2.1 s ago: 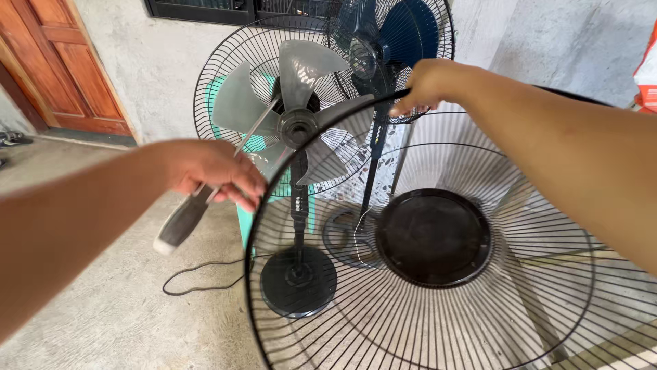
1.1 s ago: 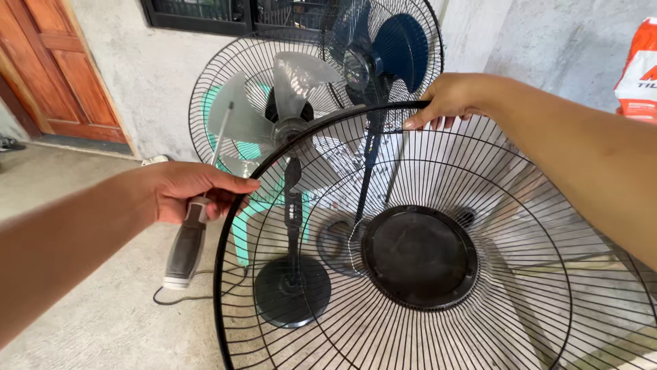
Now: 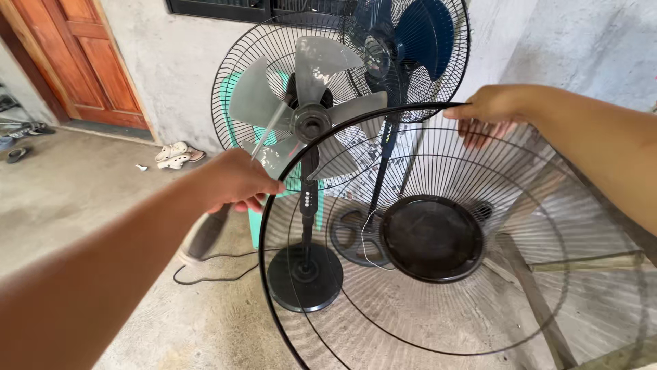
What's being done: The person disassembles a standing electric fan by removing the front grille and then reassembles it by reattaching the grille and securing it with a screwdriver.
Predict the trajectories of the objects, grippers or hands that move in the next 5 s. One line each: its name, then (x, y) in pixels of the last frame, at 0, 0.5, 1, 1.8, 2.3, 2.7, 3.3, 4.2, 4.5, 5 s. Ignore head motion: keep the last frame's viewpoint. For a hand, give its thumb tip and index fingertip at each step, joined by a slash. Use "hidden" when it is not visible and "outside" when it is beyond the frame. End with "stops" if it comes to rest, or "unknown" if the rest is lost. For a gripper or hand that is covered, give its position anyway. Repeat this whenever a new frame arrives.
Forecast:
black wire front fan grille: (441, 247) (411, 243) (404, 255) (313, 174) (307, 132) (312, 120) (309, 124) (313, 114) stops
gray-handled screwdriver: (228, 195) (363, 343) (355, 304) (202, 134) (206, 47) (216, 43) (218, 54) (231, 65) (229, 67) (225, 72)
left hand: (282, 191)/(265, 198) (401, 369)/(391, 346) (381, 336)/(379, 336) (255, 101)/(250, 103) (264, 19)/(251, 24) (264, 19)/(249, 25) (270, 26)/(258, 28) (278, 28)/(265, 22) (272, 28)/(261, 27) (274, 32)/(268, 33)
right hand: (445, 117)/(465, 140) (462, 154)/(469, 178) (463, 199)/(467, 200) (422, 143)/(404, 174) (430, 106)/(422, 134) (421, 92)/(416, 116) (414, 101)/(407, 121) (412, 108)/(401, 117) (406, 114)/(400, 114) (405, 122)/(404, 121)

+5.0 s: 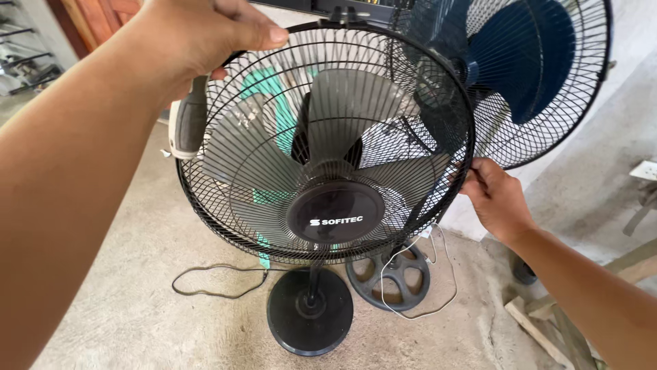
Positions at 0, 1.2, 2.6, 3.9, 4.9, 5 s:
black wire front fan grille: (328, 159) (332, 151) (349, 151) (353, 177) (340, 203) (340, 204)
gray-handled screwdriver: (193, 103) (164, 117) (190, 192) (252, 235) (280, 222) (284, 228)
left hand: (278, 41)/(269, 41) (184, 110)/(183, 109) (200, 183)/(202, 176) (255, 217)/(262, 212) (275, 203)/(278, 200) (282, 210)/(283, 205)
right hand: (465, 175)/(463, 171) (474, 177)/(441, 165) (492, 176)/(458, 172) (446, 201)/(433, 197) (378, 215)/(380, 210) (379, 212)/(380, 207)

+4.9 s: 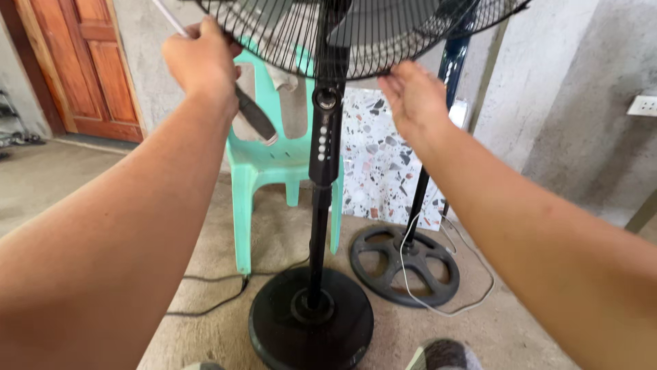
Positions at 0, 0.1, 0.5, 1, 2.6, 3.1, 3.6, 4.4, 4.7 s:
black wire front fan grille: (334, 31) (334, 35) (336, 42) (339, 49) (341, 42) (340, 46) (336, 36) (335, 4) (332, 24)
gray-handled screwdriver: (231, 87) (239, 98) (280, 118) (293, 115) (241, 93) (225, 73) (202, 44) (191, 30) (184, 29)
left hand: (217, 21)/(224, 29) (231, 35)/(233, 39) (290, 70)/(289, 74) (287, 61)/(291, 74) (224, 15)/(221, 25) (209, 10)/(202, 21) outside/(177, 1) outside outside
right hand: (397, 67)/(398, 61) (397, 66)/(396, 63) (396, 67)/(394, 68) (394, 62)/(391, 70) (397, 64)/(394, 65) (395, 62)/(397, 65) (474, 5)/(463, 15) outside outside

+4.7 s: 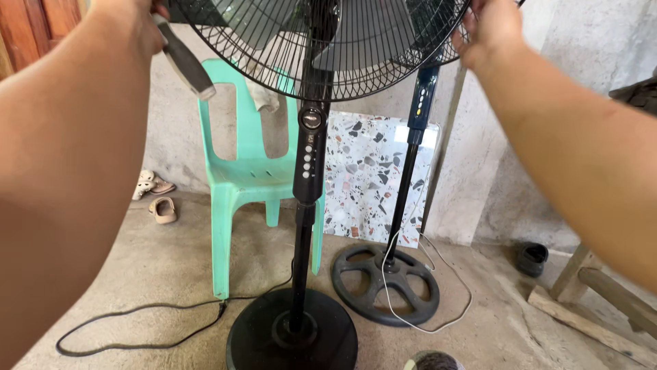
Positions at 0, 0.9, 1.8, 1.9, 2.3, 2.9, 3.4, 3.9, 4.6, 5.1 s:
black wire front fan grille: (320, 41) outside outside outside outside outside outside outside outside outside
gray-handled screwdriver: (172, 43) outside hidden hidden outside hidden hidden hidden outside hidden

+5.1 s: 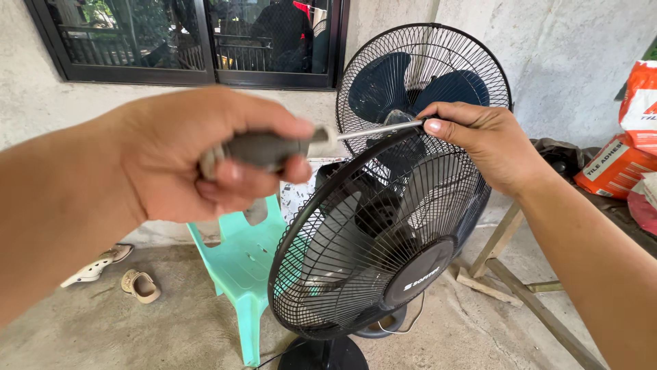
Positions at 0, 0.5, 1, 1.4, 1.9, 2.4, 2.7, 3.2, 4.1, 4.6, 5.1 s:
gray-handled screwdriver: (316, 142) (309, 156) (320, 126) (317, 158) (305, 126) (318, 138) (316, 157) (315, 142) (317, 148) (306, 99) (312, 158)
left hand: (305, 125)/(304, 144) (270, 146)/(282, 173) (303, 146)/(284, 124) (307, 138)/(311, 169) (324, 97)/(318, 122) (306, 164)/(301, 142) (305, 122)/(315, 140) (294, 151)/(287, 130) (314, 125)/(320, 143) (277, 130)/(294, 81) (316, 141)/(310, 169)

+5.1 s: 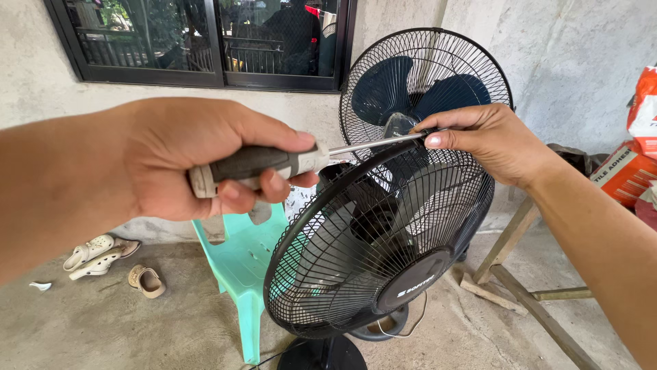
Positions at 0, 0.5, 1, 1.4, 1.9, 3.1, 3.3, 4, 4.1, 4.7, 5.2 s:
black wire front fan grille: (390, 242) (390, 239) (391, 238) (391, 237) (392, 238) (370, 233) (370, 233) (354, 229) (355, 231) (347, 249) (334, 256)
gray-handled screwdriver: (310, 157) (323, 150) (319, 167) (309, 147) (309, 123) (287, 127) (235, 153) (210, 335) (211, 337) outside (339, 360)
black standing fan with gray blades: (376, 236) (376, 236) (376, 236) (376, 236) (376, 236) (376, 236) (376, 236) (394, 237) (396, 241) (384, 263) (348, 258)
left hand: (314, 141)/(308, 169) (309, 173)/(319, 149) (317, 146)/(331, 190) (312, 154)/(297, 164) (292, 119)/(285, 141) (323, 135)/(314, 138) (266, 162)/(251, 182) (218, 301)/(229, 318) (221, 303)/(228, 312) (286, 336)/(261, 338) (333, 322)/(325, 321)
right hand: (431, 142)/(420, 129) (431, 139)/(423, 126) (431, 140)/(422, 128) (428, 138)/(420, 126) (428, 139)/(419, 126) (499, 172)/(497, 174) (502, 203)/(492, 212) (457, 213)/(425, 222) (457, 213)/(423, 226) (390, 233)/(363, 226) (354, 264)/(329, 269)

